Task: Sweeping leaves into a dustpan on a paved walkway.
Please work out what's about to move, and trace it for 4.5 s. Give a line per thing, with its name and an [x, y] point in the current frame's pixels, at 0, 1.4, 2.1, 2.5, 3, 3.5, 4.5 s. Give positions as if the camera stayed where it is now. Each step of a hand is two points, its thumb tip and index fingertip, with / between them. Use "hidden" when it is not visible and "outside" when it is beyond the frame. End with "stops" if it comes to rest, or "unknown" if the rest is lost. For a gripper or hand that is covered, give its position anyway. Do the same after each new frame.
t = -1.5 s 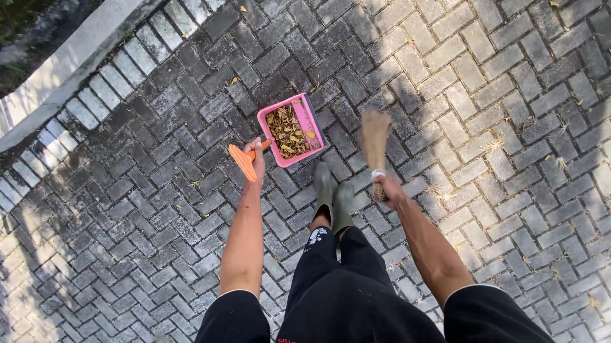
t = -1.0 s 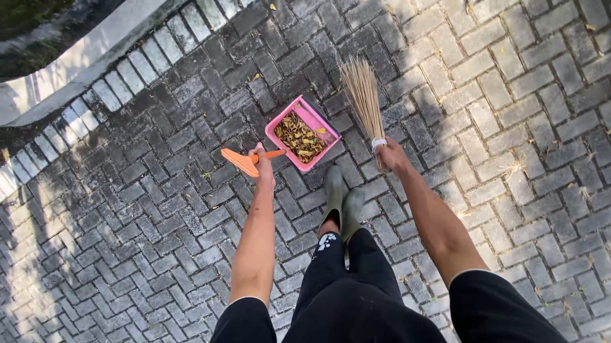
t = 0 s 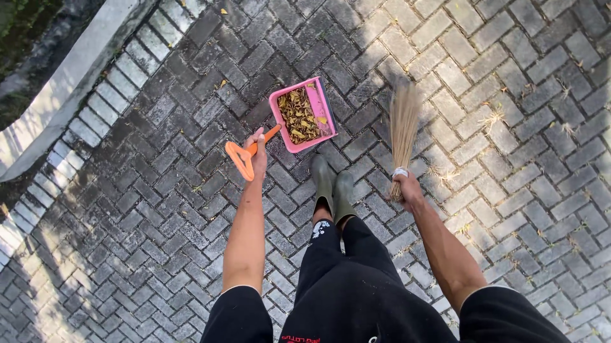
pink dustpan with long orange handle: [300, 117] [385, 71] [503, 63] [593, 39] outside outside outside
straw stick hand broom: [403, 138] [435, 110] [567, 104] outside outside outside outside
left hand: [261, 135]/[263, 135] [346, 58]/[345, 61] [459, 6]/[442, 20] outside outside outside outside
right hand: [393, 177]/[395, 171] [454, 164]/[443, 164] [518, 166]/[514, 162] [588, 139]/[583, 139] outside outside outside

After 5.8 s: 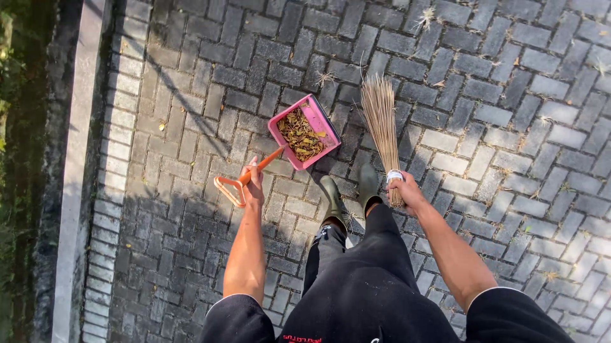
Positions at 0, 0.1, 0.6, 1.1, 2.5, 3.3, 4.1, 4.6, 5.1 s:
pink dustpan with long orange handle: [301, 134] [319, 127] [408, 88] [437, 73] outside outside outside outside outside
straw stick hand broom: [385, 135] [401, 141] [493, 111] [488, 111] outside outside outside outside outside
left hand: [254, 162]/[257, 170] [267, 152]/[272, 154] [370, 86]/[369, 94] [396, 63]/[389, 76] outside outside outside outside outside
right hand: [392, 182]/[398, 169] [407, 185]/[410, 174] [479, 143]/[480, 138] [514, 171]/[501, 160] outside outside outside outside outside

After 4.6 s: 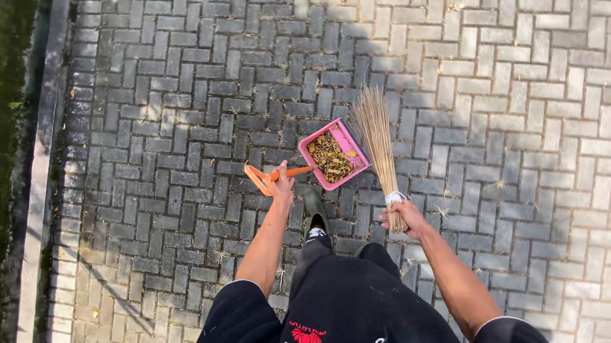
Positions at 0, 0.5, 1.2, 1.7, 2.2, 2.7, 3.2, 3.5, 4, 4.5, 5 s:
pink dustpan with long orange handle: [330, 156] [252, 121] [196, 55] outside outside outside outside outside outside outside outside
straw stick hand broom: [382, 156] [302, 94] outside outside outside outside outside outside outside outside outside
left hand: [282, 167]/[285, 168] [213, 132]/[217, 141] [151, 79]/[159, 88] outside/[113, 2] outside outside outside outside outside outside outside
right hand: [392, 208]/[389, 203] [323, 122]/[319, 127] [257, 12]/[258, 19] outside outside outside outside outside outside outside outside

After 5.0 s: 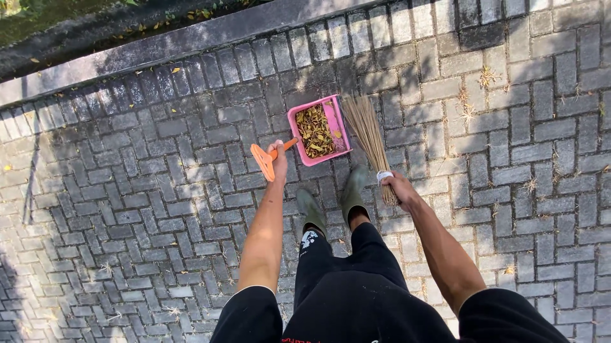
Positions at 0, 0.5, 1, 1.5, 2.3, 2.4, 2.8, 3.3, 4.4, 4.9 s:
pink dustpan with long orange handle: [316, 131] [277, 149] [193, 166] [142, 150] [98, 162] [94, 164] [81, 162] [56, 152] [80, 176] [86, 189]
straw stick hand broom: [370, 147] [319, 150] [265, 131] [210, 100] [111, 118] [108, 104] [98, 116] [75, 104] [96, 121] [96, 130]
left hand: [280, 141]/[282, 149] [226, 184]/[231, 188] [163, 212]/[171, 216] [128, 208]/[135, 210] [89, 220]/[94, 219] [88, 221]/[92, 221] [74, 215]/[80, 216] [51, 197]/[62, 200] [84, 225]/[89, 226] [92, 232]/[97, 231]
right hand: [384, 181]/[380, 174] [353, 194]/[350, 194] [286, 160]/[287, 159] [215, 119]/[218, 121] [132, 136]/[132, 131] [132, 125]/[131, 119] [119, 124]/[121, 119] [89, 103]/[93, 102] [109, 116]/[111, 107] [108, 126]/[116, 122]

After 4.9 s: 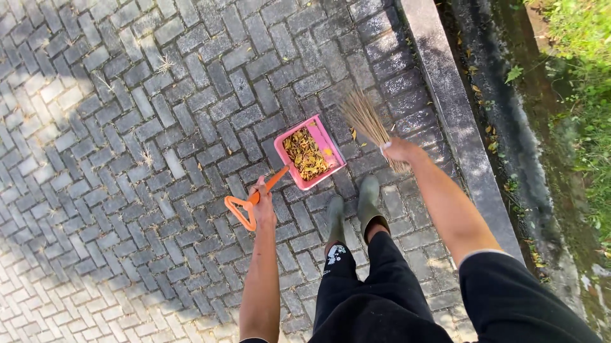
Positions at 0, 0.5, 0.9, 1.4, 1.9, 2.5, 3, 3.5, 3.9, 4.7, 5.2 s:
pink dustpan with long orange handle: [307, 154] [313, 154] [308, 154] [304, 153] [299, 154] [299, 163] [301, 166] [320, 179] [311, 183] [193, 214] [163, 221]
straw stick hand broom: [372, 128] [418, 163] [354, 194] [357, 192] [354, 148] [350, 194] [352, 194] [387, 220] [357, 218] [232, 180] [205, 181]
left hand: [261, 183]/[263, 186] [274, 169]/[276, 175] [284, 164]/[283, 170] [280, 167]/[281, 172] [259, 169]/[262, 172] [267, 174]/[268, 179] [266, 177]/[269, 182] [291, 179]/[292, 178] [267, 198]/[270, 203] [174, 256]/[180, 257] [158, 257]/[164, 256]
right hand: [384, 154]/[386, 150] [416, 196]/[416, 191] [373, 228]/[372, 219] [375, 221]/[373, 220] [366, 174]/[369, 168] [372, 221]/[369, 212] [371, 224]/[367, 219] [394, 240]/[390, 245] [376, 270]/[372, 258] [266, 212]/[267, 203] [221, 190]/[226, 183]

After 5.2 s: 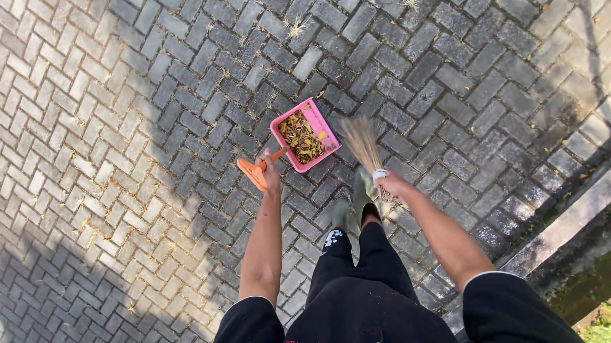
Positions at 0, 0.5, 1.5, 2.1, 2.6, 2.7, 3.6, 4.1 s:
pink dustpan with long orange handle: [303, 137] [298, 127] [301, 111] [303, 99] [402, 45] [419, 36] outside outside
straw stick hand broom: [368, 159] [355, 94] [379, 93] [364, 118] [478, 113] [502, 134] [477, 58] [456, 34]
left hand: [266, 154]/[269, 158] [249, 153]/[254, 158] [246, 140]/[248, 148] [247, 124]/[249, 132] [335, 41]/[334, 49] [351, 28]/[350, 35] outside outside
right hand: [375, 185]/[376, 179] [370, 133]/[376, 112] [385, 135]/[397, 117] [393, 164]/[389, 159] [452, 144]/[455, 141] [465, 145]/[466, 146] [464, 89]/[463, 88] [442, 63]/[443, 66]

